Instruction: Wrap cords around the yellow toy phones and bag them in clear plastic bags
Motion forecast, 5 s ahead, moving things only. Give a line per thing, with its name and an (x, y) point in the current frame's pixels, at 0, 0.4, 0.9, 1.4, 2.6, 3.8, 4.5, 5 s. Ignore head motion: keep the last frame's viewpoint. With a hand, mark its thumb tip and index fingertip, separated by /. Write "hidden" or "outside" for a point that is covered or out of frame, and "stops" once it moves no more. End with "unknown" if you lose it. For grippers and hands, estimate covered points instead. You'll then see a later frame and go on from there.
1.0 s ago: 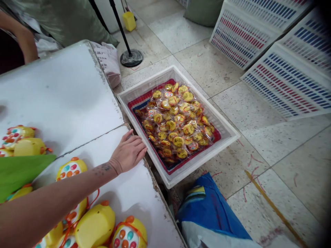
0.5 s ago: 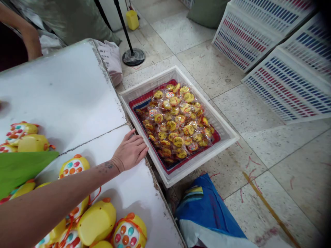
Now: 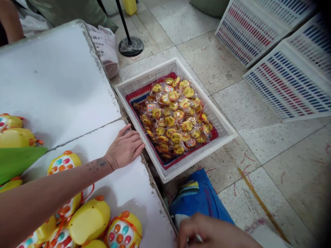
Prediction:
yellow toy phone in clear bag: hidden hidden hidden hidden hidden hidden (186, 143) (184, 135)
right hand: outside (185, 172)/(182, 169) (183, 151)/(183, 150) (190, 133)/(191, 132) (187, 123)/(187, 123) (191, 133)/(192, 134) (190, 135)/(191, 137) (190, 138)/(193, 139)

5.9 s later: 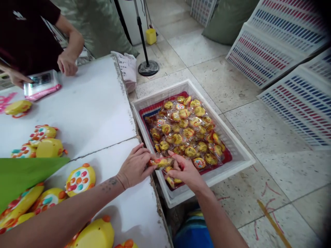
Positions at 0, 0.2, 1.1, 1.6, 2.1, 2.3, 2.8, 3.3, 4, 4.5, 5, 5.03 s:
yellow toy phone in clear bag: hidden hidden (220, 148) (214, 147) (218, 142) (214, 155) (240, 237) hidden hidden hidden hidden hidden
left hand: (155, 165)/(155, 161) (155, 165)/(156, 161) (159, 173)/(162, 148) (157, 169)/(161, 157) (158, 167)/(161, 159) (157, 168)/(160, 160) (172, 199)/(175, 173) outside unknown
right hand: (168, 170)/(167, 153) (182, 151)/(175, 150) (210, 165)/(207, 162) (215, 146)/(214, 144) (224, 153)/(223, 146) (224, 171)/(222, 162) outside/(237, 247) unknown

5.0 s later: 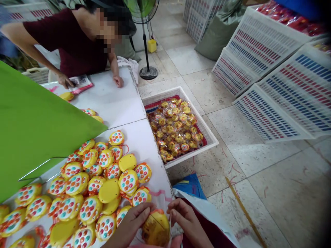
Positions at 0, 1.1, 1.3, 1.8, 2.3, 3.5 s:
yellow toy phone in clear bag: (156, 227) (152, 227) (151, 231) (137, 238) (149, 247) outside
left hand: (151, 208)/(156, 206) (155, 193)/(160, 188) (156, 200)/(163, 196) (141, 196)/(147, 192) (149, 200)/(155, 197) (142, 234)/outside
right hand: (171, 210)/(170, 212) (157, 193)/(149, 185) (154, 195)/(147, 189) (204, 210)/(197, 209) (185, 212)/(177, 200) (181, 221)/(177, 228)

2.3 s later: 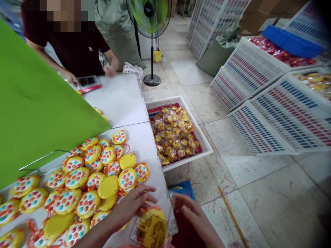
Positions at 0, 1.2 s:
yellow toy phone in clear bag: (151, 228) (154, 240)
left hand: (151, 193)/(155, 192) (144, 220)/(139, 236)
right hand: (181, 206)/(174, 196) (178, 213)/(173, 220)

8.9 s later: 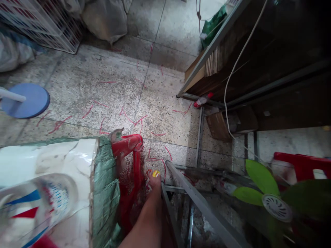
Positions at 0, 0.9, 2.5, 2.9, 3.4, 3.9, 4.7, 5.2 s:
yellow toy phone with orange cord: (156, 174) (162, 215) hidden hidden hidden hidden hidden hidden
left hand: (162, 172)/(159, 172) outside/(167, 239) unknown

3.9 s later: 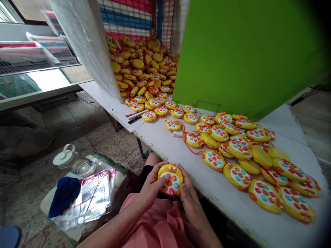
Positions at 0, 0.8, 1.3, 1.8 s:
yellow toy phone with orange cord: (170, 179) (217, 143) (241, 144) (241, 144)
left hand: (169, 174)/(169, 164) (177, 182)/(176, 169) (170, 126)/(170, 122) (183, 104)/(181, 93)
right hand: (183, 182)/(180, 166) (227, 156)/(226, 147) unknown

